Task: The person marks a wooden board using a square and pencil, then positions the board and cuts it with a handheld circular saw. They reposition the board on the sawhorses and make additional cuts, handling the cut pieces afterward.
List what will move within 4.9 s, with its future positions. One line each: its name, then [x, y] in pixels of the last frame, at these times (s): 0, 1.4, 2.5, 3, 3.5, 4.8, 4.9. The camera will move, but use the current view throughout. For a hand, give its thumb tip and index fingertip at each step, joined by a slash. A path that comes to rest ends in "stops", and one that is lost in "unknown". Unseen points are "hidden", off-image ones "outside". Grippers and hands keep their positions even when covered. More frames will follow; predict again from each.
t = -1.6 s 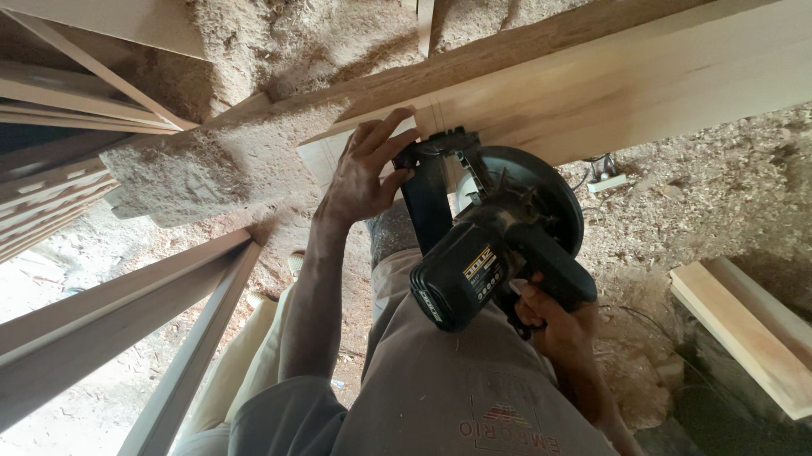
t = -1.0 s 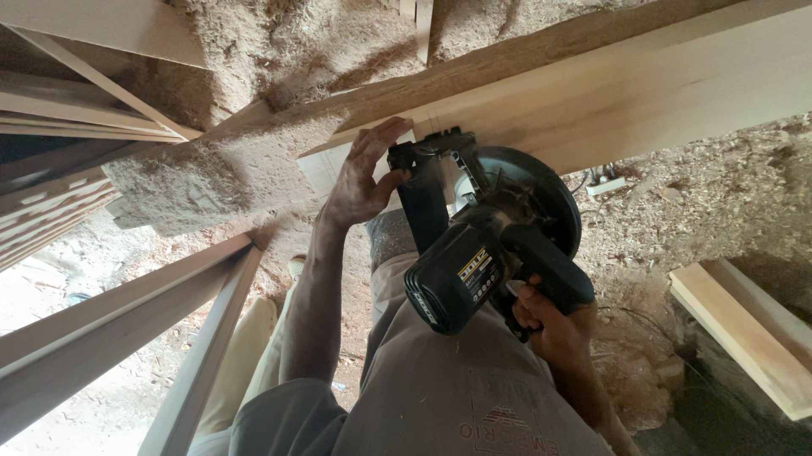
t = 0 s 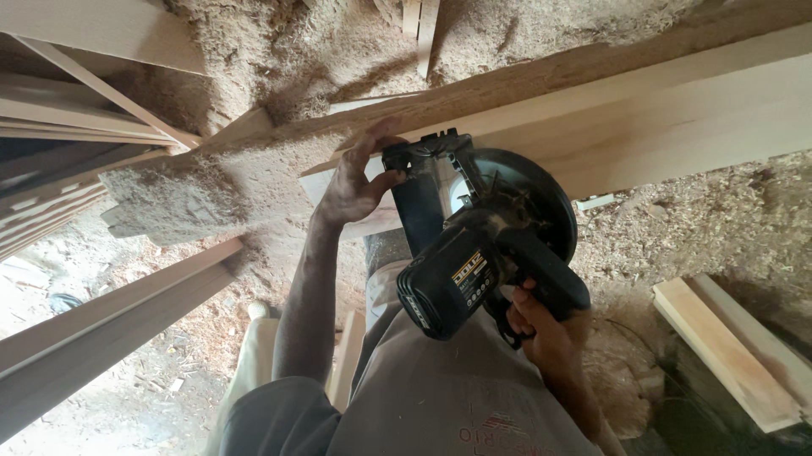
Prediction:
black circular saw: [480, 237] [475, 207] [458, 105] [451, 245] [409, 336] [381, 280] [382, 280]
left hand: [403, 176]/[380, 130] [395, 146]/[388, 116] [387, 182]/[362, 158] [278, 241]/[276, 233] [304, 293]/[304, 282] [320, 234]/[313, 205] [320, 231]/[313, 205]
right hand: [520, 295]/[529, 287] [518, 271]/[529, 261] [504, 164]/[521, 141] [464, 308]/[476, 290] [434, 377]/[437, 360] [409, 324]/[414, 315] [409, 324]/[414, 313]

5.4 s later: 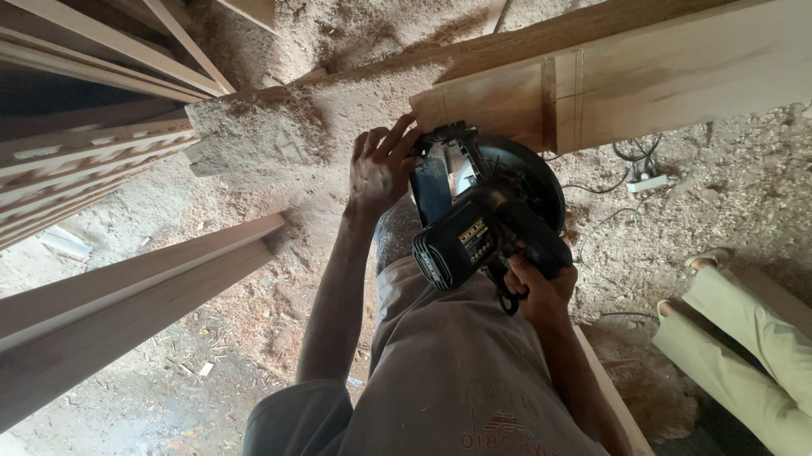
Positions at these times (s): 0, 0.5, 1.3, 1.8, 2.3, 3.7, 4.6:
black circular saw: [486, 212] [484, 206] [482, 193] [480, 177] [478, 162] [474, 132] [467, 112]
left hand: [420, 157]/[415, 128] [415, 156]/[412, 109] [410, 140]/[410, 97] [405, 125]/[402, 81] [400, 117]/[393, 65] [394, 83]/[389, 37] [388, 59]/[386, 26]
right hand: [515, 260]/[521, 246] [514, 256]/[520, 242] [512, 245]/[521, 235] [512, 230]/[518, 218] [510, 220]/[519, 209] [507, 187]/[517, 179] [499, 163]/[507, 154]

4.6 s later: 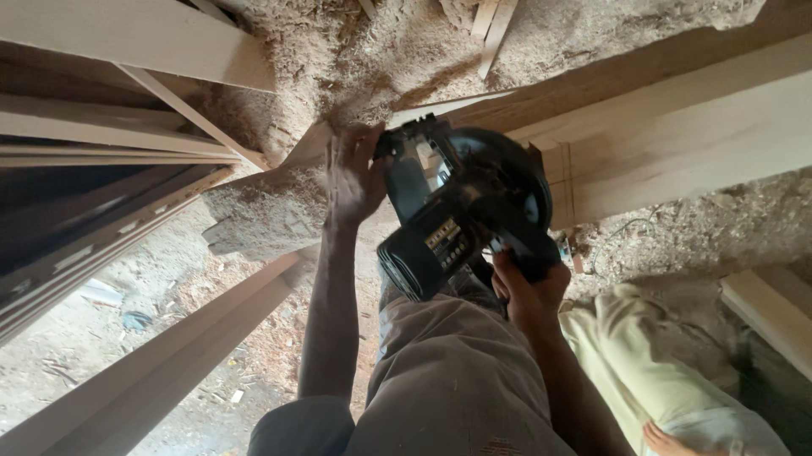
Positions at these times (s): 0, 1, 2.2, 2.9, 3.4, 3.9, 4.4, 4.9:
black circular saw: [463, 205] [445, 330] [626, 364] [725, 309] [742, 288] [775, 271] outside outside
left hand: [385, 154]/[380, 128] [428, 357]/[446, 310] [609, 405]/[663, 392] [566, 85]/[549, 50] unknown
right hand: [497, 255]/[503, 247] [442, 393]/[429, 373] [560, 399]/[559, 382] [695, 300]/[728, 279] [715, 270]/[741, 258] [724, 269]/[760, 240] [797, 274]/outside outside

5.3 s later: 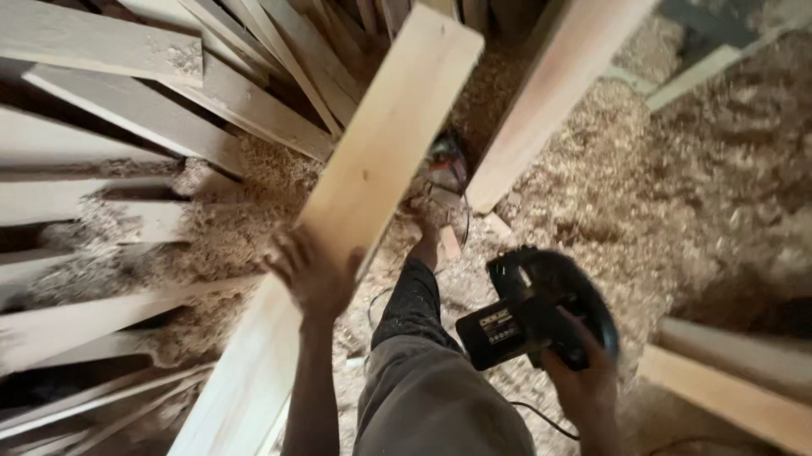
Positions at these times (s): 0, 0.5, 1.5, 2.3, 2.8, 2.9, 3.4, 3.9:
black circular saw: [539, 314] outside outside [104, 8] [115, 141] [112, 159] [44, 172] [153, 151]
left hand: [356, 252]/[293, 224] [426, 178]/[396, 120] [394, 196]/[351, 138] [376, 130]/[382, 163] [366, 116]/[398, 147] [371, 116]/[405, 143] [399, 117]/[451, 103] [422, 96]/[451, 103]
right hand: [543, 349]/[559, 314] outside outside outside [128, 78]/[79, 130] [120, 100]/[77, 157] [42, 115]/[14, 176] [106, 97]/[119, 157]

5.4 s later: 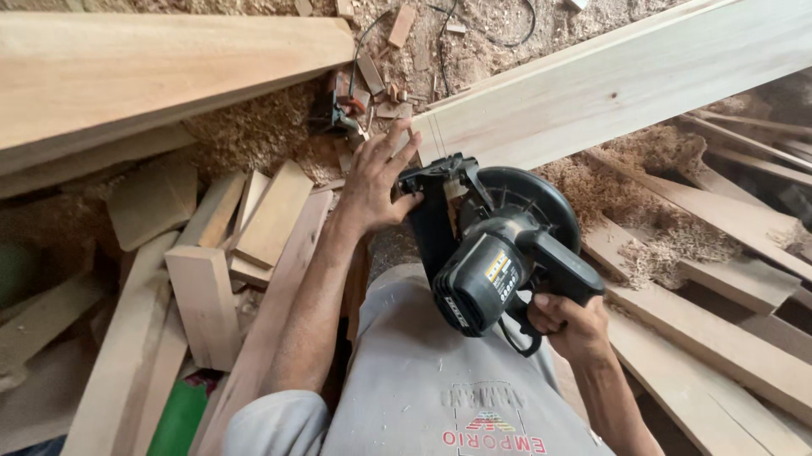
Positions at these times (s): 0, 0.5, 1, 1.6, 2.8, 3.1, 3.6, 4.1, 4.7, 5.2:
black circular saw: [495, 247] [496, 238] [499, 234] [497, 227] [491, 198] [487, 192] [489, 191] [488, 181] [480, 159] [480, 156]
left hand: [416, 200]/[418, 135] [412, 194]/[418, 138] [412, 192]/[417, 135] [414, 186]/[404, 116] [403, 163]/[385, 93] [399, 154]/[384, 87] [404, 147]/[391, 93] [400, 137]/[394, 102] [391, 119]/[387, 107] [396, 137]/[383, 113]
right hand: [544, 299]/[546, 284] [551, 280]/[550, 267] [549, 285]/[554, 276] [547, 282]/[550, 267] [549, 252]/[554, 239] [547, 246]/[551, 231] [550, 246]/[555, 232] [549, 233]/[552, 218] [545, 206]/[546, 189] [542, 200]/[546, 184]

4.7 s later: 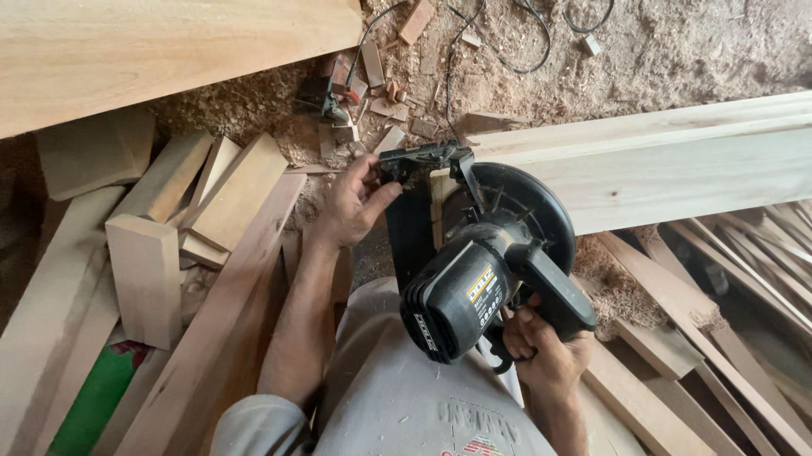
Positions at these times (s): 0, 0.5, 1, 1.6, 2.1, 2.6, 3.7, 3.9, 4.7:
black circular saw: [478, 253] [479, 250] [479, 237] [478, 222] [487, 135] [613, 314] [663, 396] [664, 391] [578, 354]
long pale wooden board: [672, 177] [672, 177] [672, 177] [672, 177] [672, 177] [672, 177] [789, 225] [802, 239] [790, 242]
left hand: [398, 186]/[394, 164] [398, 203]/[389, 170] [401, 203]/[391, 177] [402, 205]/[390, 180] [401, 197]/[390, 177] [395, 188]/[395, 164] [669, 196]/[644, 134] [649, 223]/[657, 164] [426, 216]/[424, 189]
right hand: [528, 318]/[533, 302] [527, 313]/[534, 297] [529, 301]/[537, 286] [529, 282]/[536, 269] [539, 189]/[547, 171] [594, 377]/[620, 376] [600, 403]/[637, 392] [609, 404]/[643, 391] [576, 409]/[601, 391]

